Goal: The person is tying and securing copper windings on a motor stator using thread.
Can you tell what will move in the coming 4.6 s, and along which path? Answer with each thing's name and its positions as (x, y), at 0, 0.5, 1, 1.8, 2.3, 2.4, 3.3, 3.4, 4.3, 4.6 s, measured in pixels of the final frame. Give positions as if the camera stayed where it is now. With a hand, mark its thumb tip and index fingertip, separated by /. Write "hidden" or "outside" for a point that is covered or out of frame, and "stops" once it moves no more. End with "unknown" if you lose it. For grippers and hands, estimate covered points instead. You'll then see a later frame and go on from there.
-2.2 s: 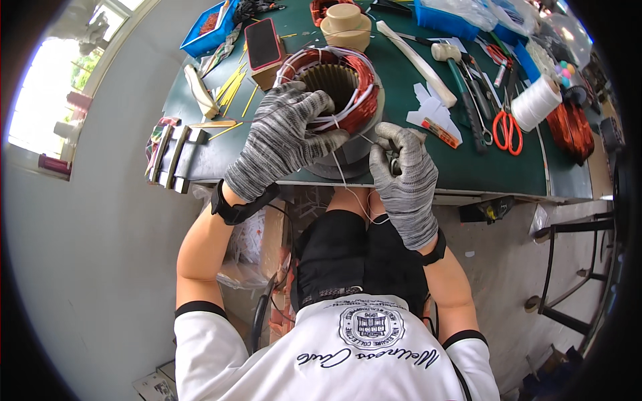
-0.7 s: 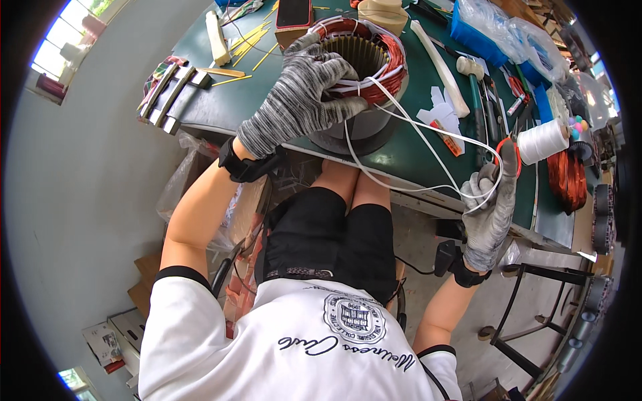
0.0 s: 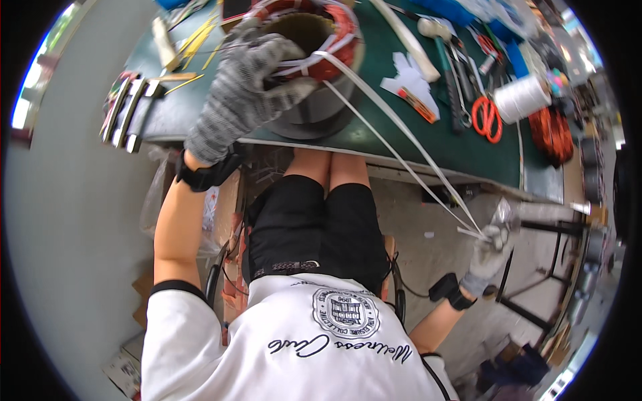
motor stator with copper windings: (306, 58) (310, 57) (300, 61) (300, 61) (297, 58) (300, 56) (308, 46) (303, 47) (296, 54) (293, 46)
white binding thread: (406, 135) (424, 143) (425, 149) (320, 113) (327, 95) (343, 126) (307, 63) (303, 70) (368, 186) (383, 135)
left hand: (303, 86)/(300, 55) (288, 85)/(290, 60) (310, 90)/(297, 66) (306, 89)/(301, 59) (291, 74)/(282, 51) (289, 73)/(279, 50) (297, 80)/(287, 51) (293, 80)/(283, 55) (308, 97)/(300, 66) (326, 107)/(313, 72)
right hand: (509, 251)/(509, 232) (526, 242)/(529, 234) (523, 260)/(525, 253) (442, 159)/(432, 143) (341, 81)/(337, 46) (349, 88)/(354, 48) (311, 119)/(300, 95) (303, 134)/(294, 108) (437, 148)/(429, 135) (344, 81)/(332, 50)

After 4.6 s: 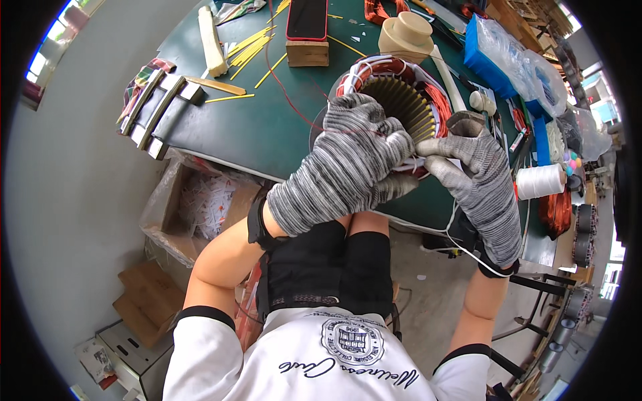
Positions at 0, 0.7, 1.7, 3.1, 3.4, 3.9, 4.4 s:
motor stator with copper windings: (391, 112) (391, 117) (394, 118) (402, 119) (391, 133) (395, 129) (399, 127)
white binding thread: (451, 229) (431, 216) (386, 197) (387, 192) (417, 216) (430, 208) (408, 220)
left hand: (406, 185)/(406, 150) (398, 180)/(403, 139) (372, 170)/(389, 148) (382, 162)/(404, 115) (392, 154)/(411, 83) (389, 160)/(398, 131) (383, 163)/(410, 134)
right hand: (428, 166)/(428, 133) (481, 115)/(443, 105) (398, 207)/(387, 203) (423, 173)/(446, 152) (452, 109)/(466, 82) (457, 207)/(459, 180) (483, 312)/(482, 302)

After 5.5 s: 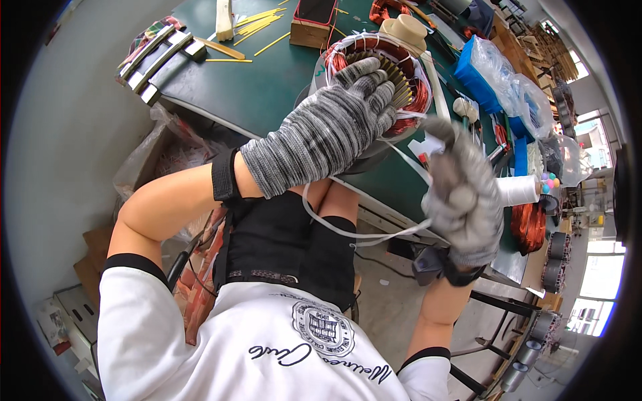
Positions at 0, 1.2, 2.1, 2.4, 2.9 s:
white binding thread: (386, 233) (351, 221) (382, 156) (380, 151) (415, 214)
left hand: (372, 128)/(387, 104) (353, 124)/(362, 98) (375, 134)/(415, 57) (367, 132)/(382, 100) (359, 135)/(375, 106)
right hand: (454, 135)/(419, 119) (397, 324)/(400, 322) (425, 98)/(416, 69) (409, 168)/(419, 144) (449, 327)/(455, 319)

